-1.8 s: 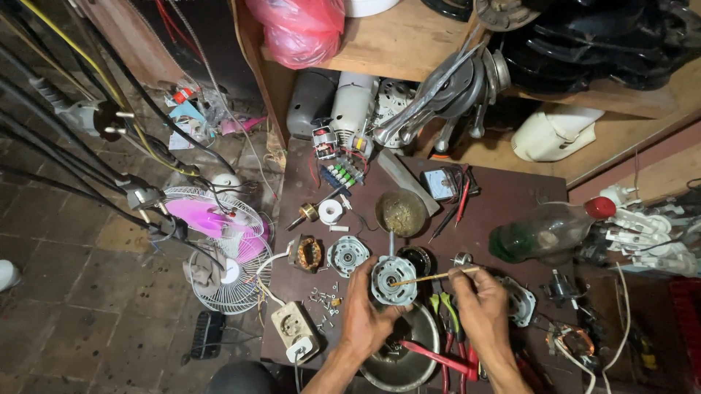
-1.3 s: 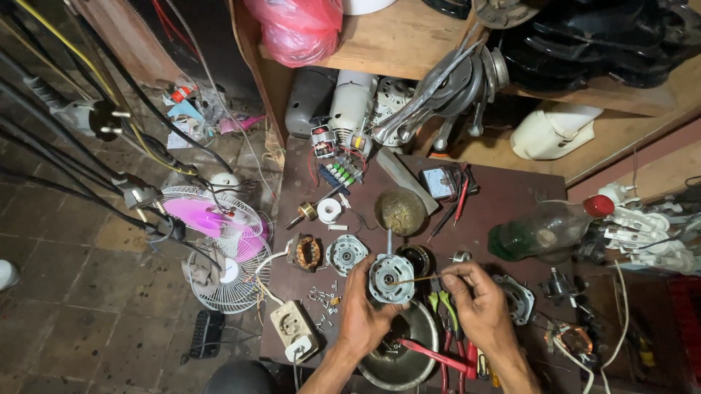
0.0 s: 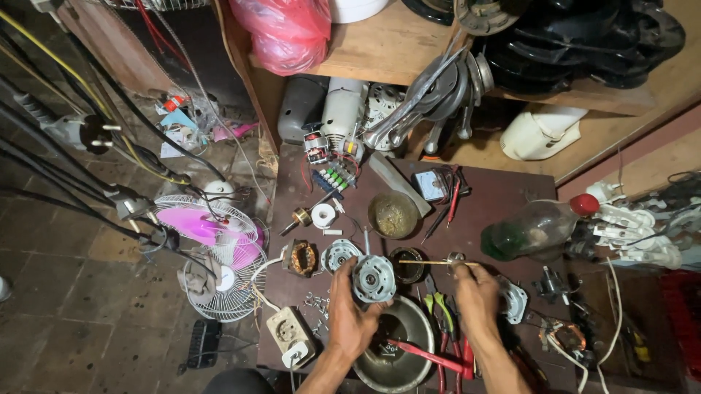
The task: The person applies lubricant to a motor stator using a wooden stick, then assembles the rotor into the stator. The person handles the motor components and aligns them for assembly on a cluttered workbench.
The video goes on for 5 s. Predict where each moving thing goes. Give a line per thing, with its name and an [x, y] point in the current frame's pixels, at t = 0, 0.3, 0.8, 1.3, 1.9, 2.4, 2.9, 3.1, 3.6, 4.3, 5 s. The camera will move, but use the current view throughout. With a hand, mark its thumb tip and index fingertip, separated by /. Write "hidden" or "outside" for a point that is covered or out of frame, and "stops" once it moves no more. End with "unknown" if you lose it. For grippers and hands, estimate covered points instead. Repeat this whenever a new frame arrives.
silver motor end housing: [372, 279] [374, 280] [384, 285] [389, 288] [387, 287] [372, 281] [371, 280] [373, 282] [383, 287] [388, 290] [371, 285]
thin wooden stick: [436, 263] [439, 263] [440, 272] [427, 280] [445, 273] [434, 267] [437, 264] [441, 265] [422, 280] [427, 283] [429, 268]
left hand: [389, 302]/[354, 260] [392, 302]/[354, 261] [392, 311]/[367, 260] [391, 319]/[373, 264] [395, 316]/[371, 264] [389, 305]/[352, 262] [384, 304]/[350, 262] [391, 305]/[353, 263] [402, 311]/[362, 268] [407, 314]/[368, 271] [394, 306]/[350, 268]
right hand: [456, 264]/[453, 267] [457, 268]/[452, 265] [468, 272]/[462, 270] [449, 276]/[445, 279] [460, 275]/[455, 272] [435, 272]/[432, 269] [465, 271]/[461, 268] [475, 274]/[467, 270] [445, 281]/[439, 281] [446, 282]/[444, 281] [433, 273]/[431, 270]

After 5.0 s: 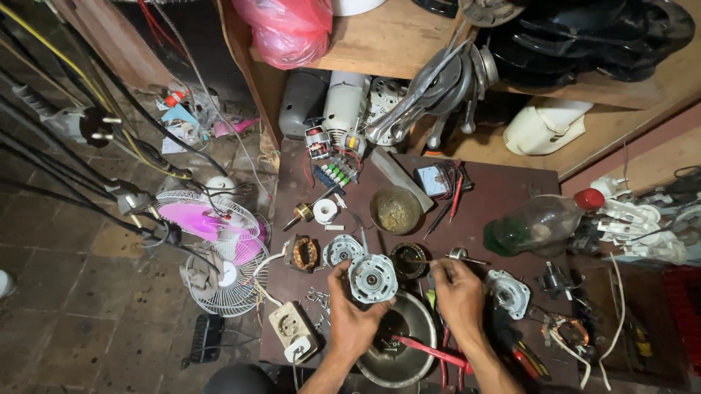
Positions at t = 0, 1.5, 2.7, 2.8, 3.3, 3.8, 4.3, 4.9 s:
thin wooden stick: [430, 263] [419, 282] [429, 264] [429, 263] [439, 263] [424, 276] stops
left hand: [395, 301]/[351, 263] [407, 304]/[362, 265] [400, 303]/[357, 262] stops
right hand: [435, 267]/[433, 264] [437, 281]/[434, 281] [436, 270]/[435, 267] [440, 270]/[437, 266] [474, 272]/[465, 268] [449, 278]/[445, 277] [444, 280]/[440, 276] [443, 286]/[439, 282]

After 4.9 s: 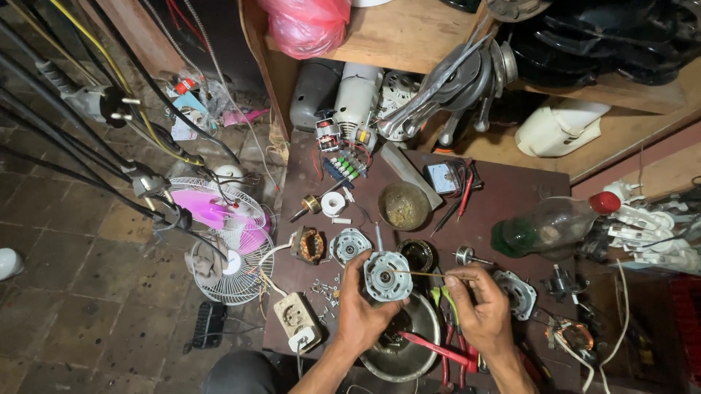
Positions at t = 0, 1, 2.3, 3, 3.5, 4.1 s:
silver motor end housing: [387, 276] [374, 271] [386, 275] [373, 271] [374, 272] [384, 277]
thin wooden stick: [434, 275] [447, 258] [429, 278] [434, 264] [444, 258] [429, 281]
left hand: [408, 298]/[369, 251] [395, 287]/[352, 250] [408, 296]/[364, 254] [394, 289]/[351, 252] [394, 291]/[353, 252] [407, 296]/[361, 255]
right hand: [451, 283]/[447, 279] [472, 268]/[468, 263] [448, 285]/[446, 283] [438, 270]/[438, 269] [468, 270]/[465, 266] [446, 286]/[444, 286]

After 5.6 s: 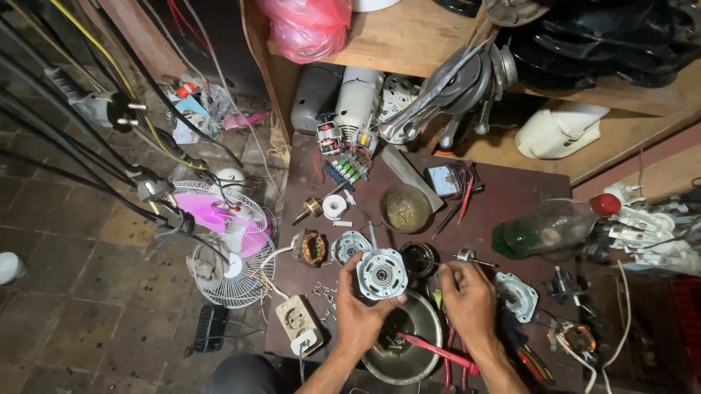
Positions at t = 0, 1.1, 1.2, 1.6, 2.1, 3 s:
silver motor end housing: [381, 274] [393, 282] [393, 283] [392, 282] [390, 280] [374, 273]
thin wooden stick: [436, 264] [435, 280] [435, 280] [435, 281] [438, 284] [443, 262]
left hand: [405, 298]/[362, 256] [415, 305]/[375, 259] [415, 305]/[376, 259] [414, 304]/[373, 258] [411, 303]/[369, 257] [398, 296]/[356, 258]
right hand: [444, 272]/[443, 270] [456, 283]/[454, 281] [456, 284]/[454, 282] [455, 288]/[454, 287] [452, 290]/[451, 294] [463, 272]/[462, 267]

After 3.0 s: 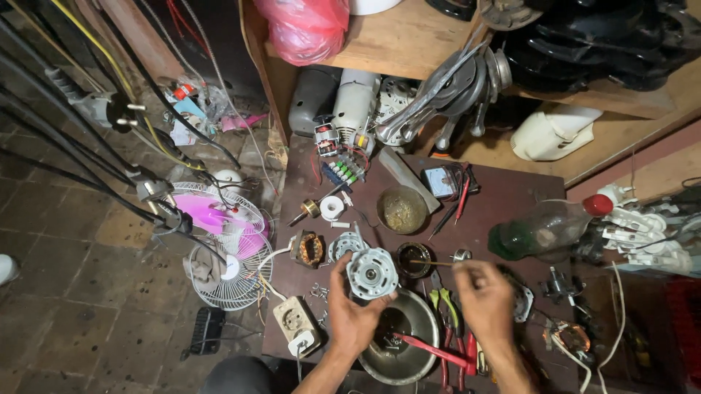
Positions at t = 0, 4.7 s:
silver motor end housing: [371, 274] [366, 320]
left hand: [395, 296]/[354, 258] [394, 340]/[335, 304]

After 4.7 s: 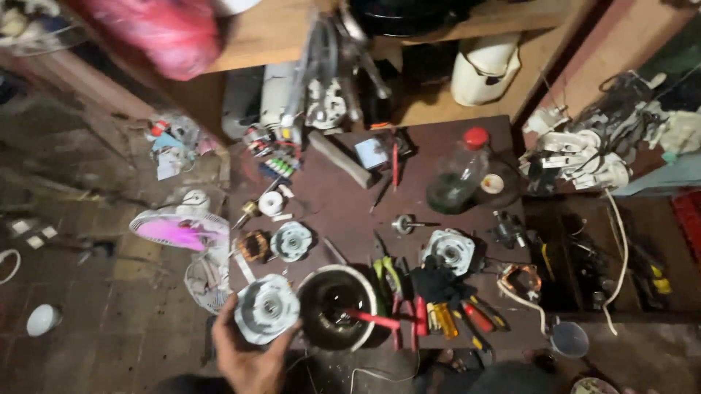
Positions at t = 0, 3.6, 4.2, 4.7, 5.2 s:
silver motor end housing: [266, 309] hidden hidden [314, 342] [309, 389]
small strainer with white handle: hidden [549, 383] outside outside hidden
black rag: [438, 283] [438, 283] [438, 283] [438, 283] [423, 283]

